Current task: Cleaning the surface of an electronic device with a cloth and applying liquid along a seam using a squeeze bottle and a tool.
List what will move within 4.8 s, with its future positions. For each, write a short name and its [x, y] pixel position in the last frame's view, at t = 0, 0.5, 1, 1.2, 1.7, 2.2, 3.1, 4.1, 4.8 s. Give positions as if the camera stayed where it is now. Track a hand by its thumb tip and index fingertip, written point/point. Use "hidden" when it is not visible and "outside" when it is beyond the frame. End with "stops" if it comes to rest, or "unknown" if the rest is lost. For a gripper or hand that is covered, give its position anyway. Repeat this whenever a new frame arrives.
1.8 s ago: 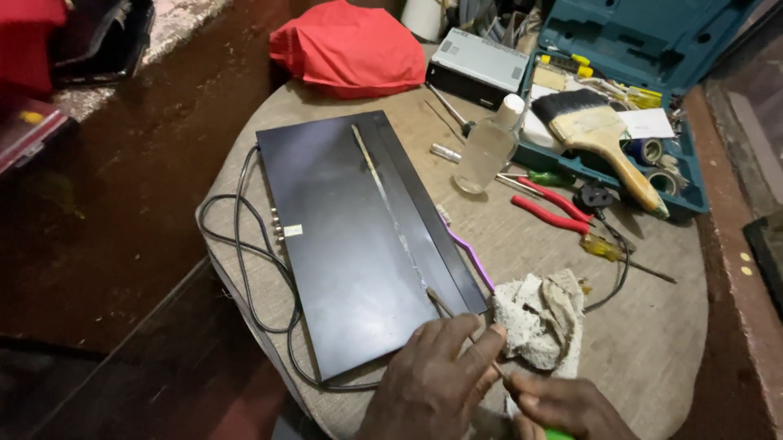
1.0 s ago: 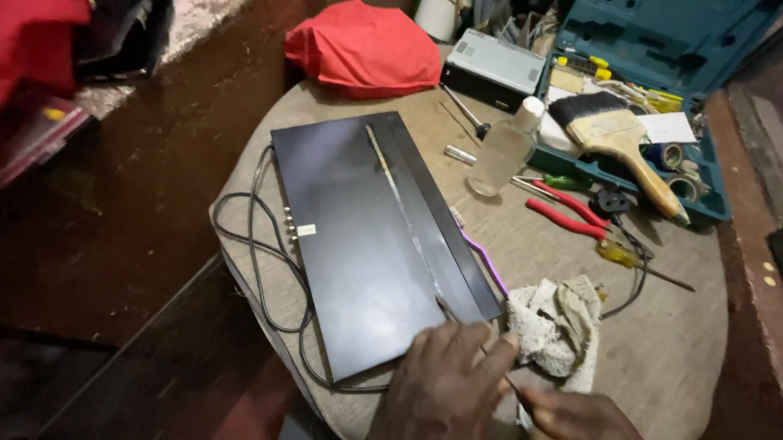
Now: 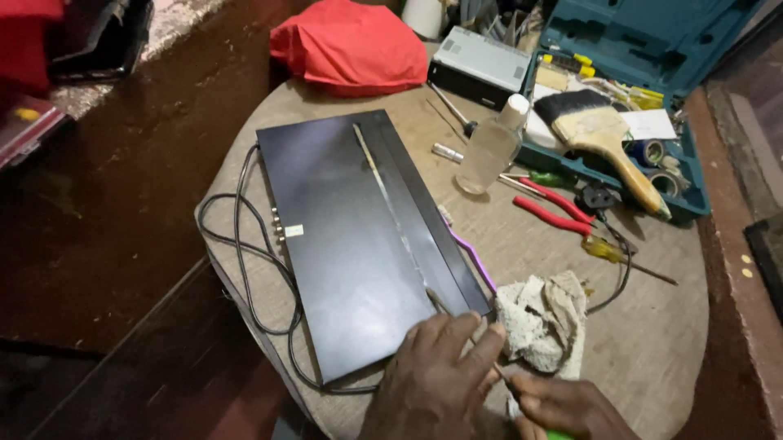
left hand: [491, 376]/[502, 328] [490, 371]/[502, 326] [488, 370]/[499, 323] [488, 368]/[496, 323] [487, 367]/[495, 320] [484, 363]/[494, 318] [483, 364]/[489, 319] [483, 360]/[491, 317] [485, 362]/[494, 314]
right hand: [539, 408]/[529, 369] [537, 407]/[526, 370] [525, 417]/[519, 376] [518, 409]/[512, 369] [518, 428]/[520, 378] [522, 434]/[522, 378] [516, 423]/[512, 370] [515, 418]/[514, 376] [531, 413]/[523, 375]

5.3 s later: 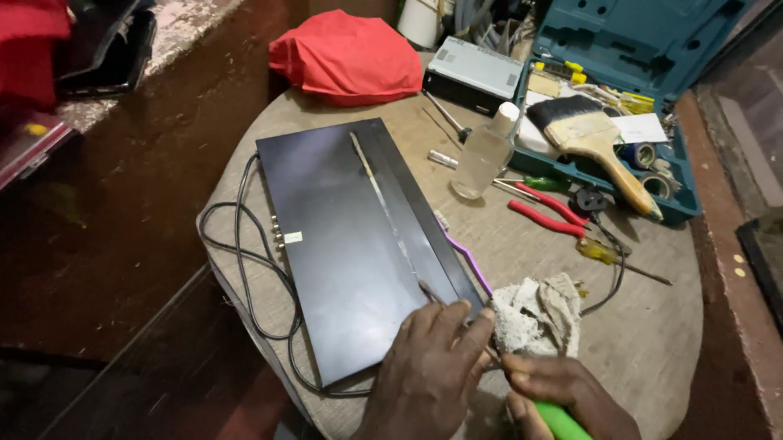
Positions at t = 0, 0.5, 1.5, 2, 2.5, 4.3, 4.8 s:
green-handled screwdriver: [497, 358] [497, 356] [572, 373] [587, 249] [561, 264] stops
silver-handled screwdriver: [497, 183] [497, 183] [497, 183] [497, 183] [507, 175] [494, 376] [515, 397]
left hand: [486, 359]/[492, 313] [481, 357]/[490, 311] [532, 371]/[512, 333] [413, 319]/[419, 296] [411, 324]/[416, 292] [482, 374]/[480, 391] [518, 399]/[522, 359]
right hand: [522, 406]/[519, 373] [516, 399]/[506, 372] [586, 379]/[599, 359] [613, 227]/[621, 226] [520, 177]/[520, 191] [517, 392]/[524, 419] [519, 416]/[527, 397]

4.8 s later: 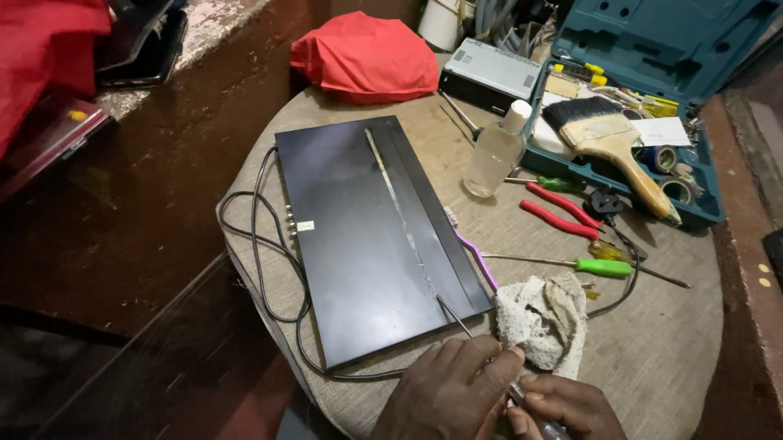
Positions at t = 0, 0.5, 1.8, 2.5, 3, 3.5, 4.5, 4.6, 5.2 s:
silver-handled screwdriver: [513, 391] [513, 384] [503, 381] [500, 378] [502, 375] [497, 385] [487, 385] [485, 384] [488, 392]
left hand: [512, 390]/[518, 351] [515, 394]/[516, 352] [507, 395]/[508, 347] [492, 392]/[504, 349] [499, 393]/[507, 348] [487, 391]/[506, 355] [493, 415]/[477, 372] [495, 419]/[479, 376] [499, 425]/[482, 379]
right hand: [517, 412]/[525, 393] [520, 403]/[524, 382] [516, 403]/[520, 378] [521, 403]/[526, 376] [516, 401]/[516, 379] [490, 410]/[504, 374] outside/[489, 378] outside/[501, 381] [508, 436]/[506, 387]

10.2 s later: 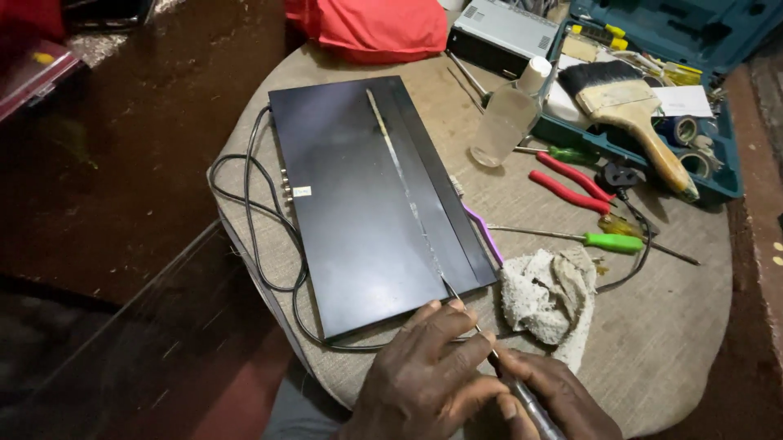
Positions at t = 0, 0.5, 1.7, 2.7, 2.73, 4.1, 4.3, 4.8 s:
left hand: [506, 384]/[487, 340] [503, 381]/[487, 337] [495, 379]/[480, 339] stops
right hand: [511, 396]/[503, 350] [508, 393]/[503, 351] [499, 389]/[494, 347] stops

